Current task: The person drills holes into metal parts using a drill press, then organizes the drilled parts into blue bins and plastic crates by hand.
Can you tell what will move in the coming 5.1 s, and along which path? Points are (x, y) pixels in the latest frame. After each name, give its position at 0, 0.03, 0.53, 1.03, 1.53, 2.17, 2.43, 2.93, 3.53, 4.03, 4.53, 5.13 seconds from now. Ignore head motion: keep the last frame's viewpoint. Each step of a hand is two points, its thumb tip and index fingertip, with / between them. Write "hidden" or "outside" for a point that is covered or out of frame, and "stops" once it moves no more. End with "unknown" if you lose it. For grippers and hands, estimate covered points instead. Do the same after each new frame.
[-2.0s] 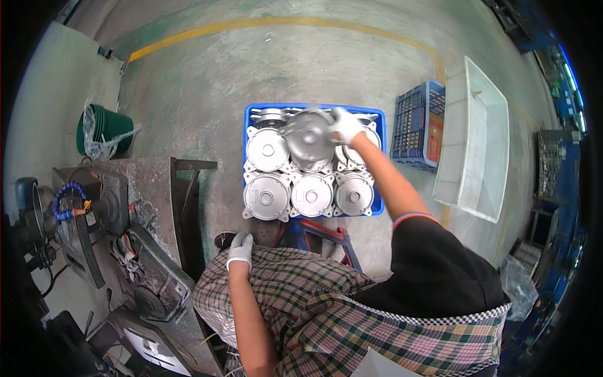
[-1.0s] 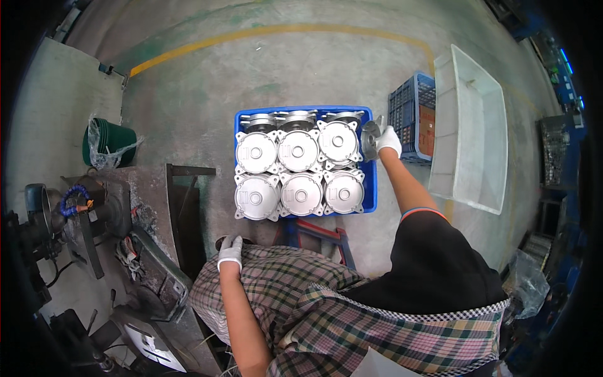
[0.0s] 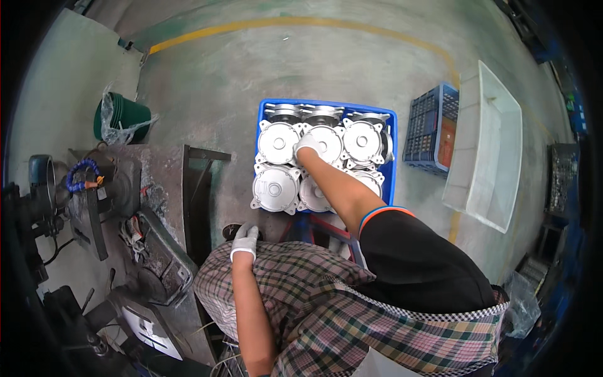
round silver metal cover: (279, 143) (280, 143) (321, 127) (398, 146) (389, 142) (390, 191) (386, 192) hidden hidden hidden hidden hidden
round silver metal cover: (274, 189) (274, 189) (274, 189) (274, 189) (274, 189) (274, 189) (274, 189) (277, 187) (395, 148) (393, 148) (392, 151) (389, 192)
right hand: (300, 141)/(304, 140) (301, 144)/(304, 143) (335, 122)/(347, 113) (408, 137)/(411, 130) (394, 135)/(397, 127) (395, 187)/(400, 180) (392, 177)/(398, 175) (292, 188)/(301, 184) (407, 145)/(413, 135) (402, 140)/(408, 133) (401, 145)/(405, 140) (394, 189)/(401, 184)

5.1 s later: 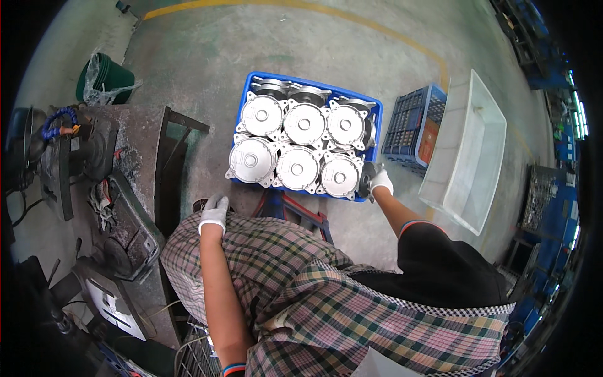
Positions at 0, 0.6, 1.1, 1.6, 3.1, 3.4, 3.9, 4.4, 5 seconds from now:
round silver metal cover: (252, 160) (252, 160) (255, 161) (290, 119) (291, 115) (291, 115) (291, 115) (289, 120) (319, 80)
left hand: (226, 197)/(222, 194) (226, 198)/(222, 194) (228, 196)/(224, 192) (231, 193)/(230, 188) (201, 187)/(201, 180) (164, 235)/(166, 223) (196, 248)/(197, 238) (198, 244)/(195, 235) (196, 235)/(192, 227)
right hand: (372, 178)/(379, 173) (363, 155)/(367, 152) (276, 156)/(282, 150) (311, 112)/(315, 109) (298, 204)/(296, 199) (300, 204)/(302, 200) (292, 159)/(292, 157) (300, 134)/(307, 137) (338, 86)/(343, 81)

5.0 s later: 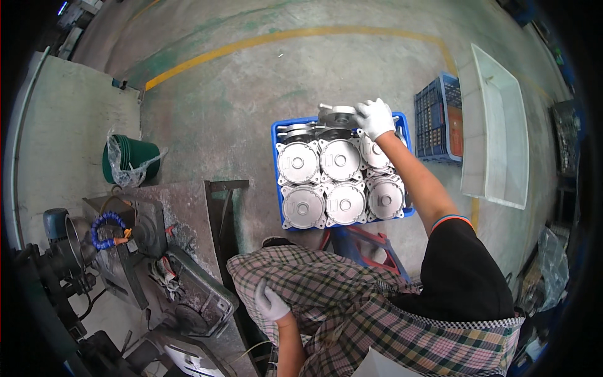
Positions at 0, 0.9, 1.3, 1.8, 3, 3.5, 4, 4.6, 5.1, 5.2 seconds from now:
round silver metal cover: (338, 116) (301, 133) (292, 134) (299, 139) stops
right hand: (357, 116)/(360, 109) (314, 128)/(314, 123) (304, 132)/(305, 129) (315, 137)/(315, 136) (380, 136)/(376, 128) (387, 127)/(383, 124) (380, 130)/(376, 126) (336, 165)/(334, 161) (324, 203)/(306, 195) (322, 204)/(306, 194)

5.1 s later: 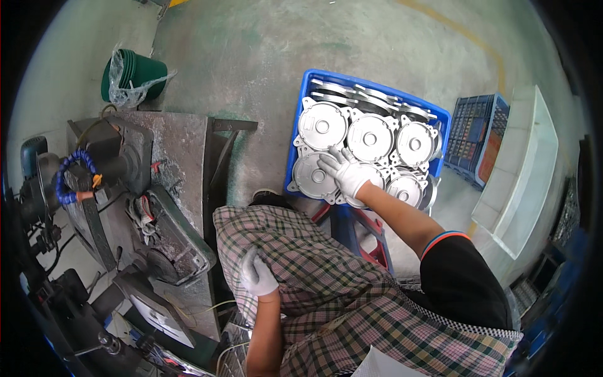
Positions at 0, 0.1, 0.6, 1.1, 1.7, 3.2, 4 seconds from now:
large white plastic tub: (521, 172) (521, 172) (521, 172) (521, 172) (521, 172) (523, 175) (477, 108)
left hand: (255, 258)/(252, 250) (256, 257)/(253, 249) (256, 255)/(255, 245) (254, 256)/(252, 247) (252, 258)/(249, 250) (237, 236)/(240, 229) (227, 240)/(228, 229)
right hand: (338, 176)/(323, 163) (336, 178)/(323, 162) (334, 158)/(335, 155) (329, 158)/(333, 141) (354, 138)/(356, 120) (498, 225)/(492, 223) (505, 227)/(506, 216)

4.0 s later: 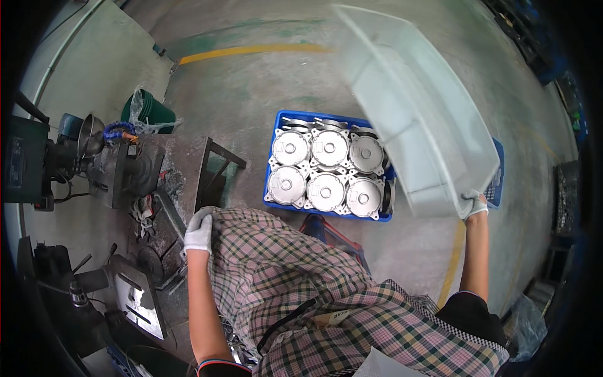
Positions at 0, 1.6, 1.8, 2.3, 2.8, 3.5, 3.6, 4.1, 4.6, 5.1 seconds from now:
large white plastic tub: (415, 113) (340, 168) (341, 167) (339, 168) (338, 167) (334, 166) (333, 164) (336, 157) (325, 28) (231, 59)
left hand: (209, 216)/(211, 208) (224, 214)/(214, 203) (224, 212)/(213, 203) (225, 213)/(213, 202) (228, 211)/(217, 201) (217, 206)/(207, 199) (215, 204)/(205, 198) (212, 192)/(206, 187) (222, 167)/(221, 160) (229, 221)/(229, 217)
right hand: (466, 193)/(464, 185) (427, 206)/(430, 203) (428, 205)/(430, 202) (426, 207)/(429, 204) (427, 206)/(429, 204) (422, 205)/(423, 202) (422, 204)/(423, 200) (431, 190)/(433, 181) (401, 33)/(405, 20) (226, 42)/(223, 39)

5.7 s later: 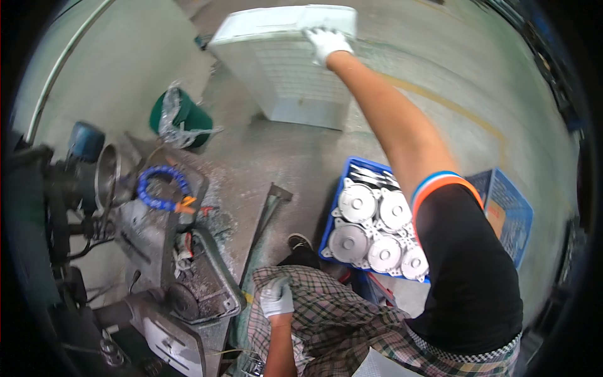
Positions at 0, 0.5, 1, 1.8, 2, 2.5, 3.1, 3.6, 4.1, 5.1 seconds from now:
large white plastic tub: (290, 68) (283, 54) (317, 55) stops
blue perforated crate with cardboard liner: (499, 215) (499, 215) (490, 213) (495, 208) (499, 202) (479, 200) (460, 230) (466, 212) (525, 206) (507, 211)
left hand: (284, 283)/(286, 280) (278, 283)/(280, 279) (285, 281)/(287, 277) (290, 279)/(292, 275) (288, 283)/(290, 277) (295, 277)/(295, 273) (368, 278)/(370, 268) (323, 280)/(324, 274) (318, 289)/(320, 283) (321, 289)/(322, 282)
right hand: (315, 56)/(305, 29) (363, 90)/(365, 79) (471, 239)/(481, 237) (491, 225)/(493, 225) (518, 212)/(519, 216) (528, 231)/(528, 232) (412, 295)/(427, 284) (522, 246)/(519, 245) unknown

